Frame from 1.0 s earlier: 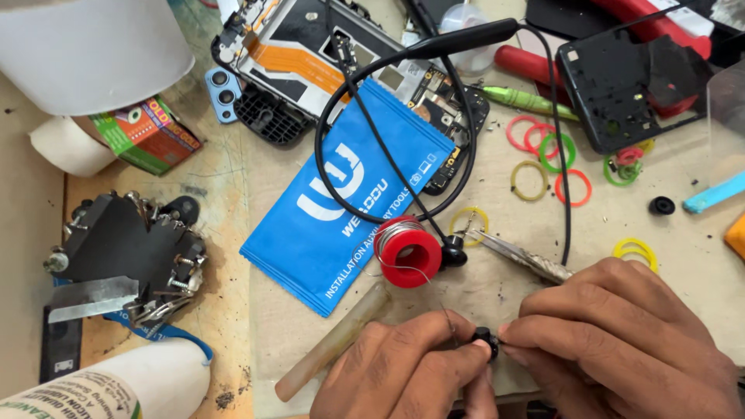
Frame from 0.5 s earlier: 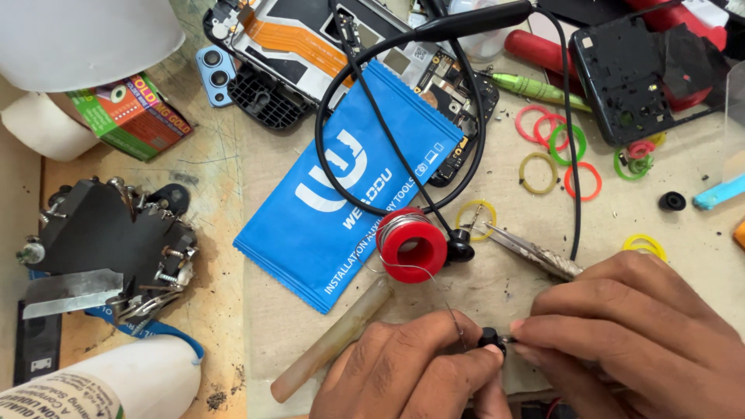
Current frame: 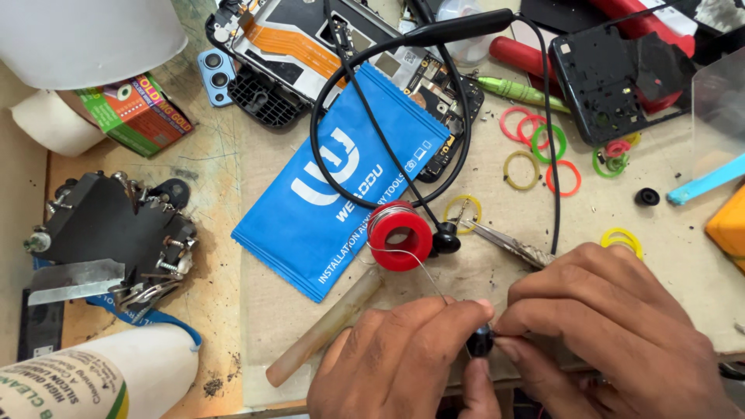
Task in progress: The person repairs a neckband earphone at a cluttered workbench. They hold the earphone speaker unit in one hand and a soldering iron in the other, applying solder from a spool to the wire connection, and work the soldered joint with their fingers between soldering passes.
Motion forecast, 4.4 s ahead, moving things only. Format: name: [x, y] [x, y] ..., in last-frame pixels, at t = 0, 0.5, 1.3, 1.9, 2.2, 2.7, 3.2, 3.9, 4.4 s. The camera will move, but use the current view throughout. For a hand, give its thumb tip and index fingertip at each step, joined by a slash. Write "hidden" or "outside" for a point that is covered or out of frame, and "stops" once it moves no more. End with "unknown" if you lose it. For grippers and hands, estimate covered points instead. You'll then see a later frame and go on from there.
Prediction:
black earphone speaker unit: [480, 341] [482, 333] [473, 348] [481, 333] [476, 334] [481, 334] [482, 331] [477, 338] [489, 356]
red solder wire spool: [399, 237] [399, 237] [399, 237] [389, 241] [362, 240] stops
left hand: [471, 361]/[477, 306] [483, 359]/[490, 291] [487, 357]/[474, 344] [465, 332]/[458, 331] [431, 311]/[407, 330] [474, 367]/[466, 315] [483, 364]/[473, 343] [483, 371]/[469, 359] [496, 374]/[479, 340]
right hand: [503, 346]/[518, 315] [537, 331]/[546, 310] [508, 347]/[520, 325] [507, 341]/[522, 323] [508, 339]/[522, 323] [510, 342]/[521, 324] [507, 357]/[516, 330] [551, 365]/[566, 353] [526, 359]/[538, 341]

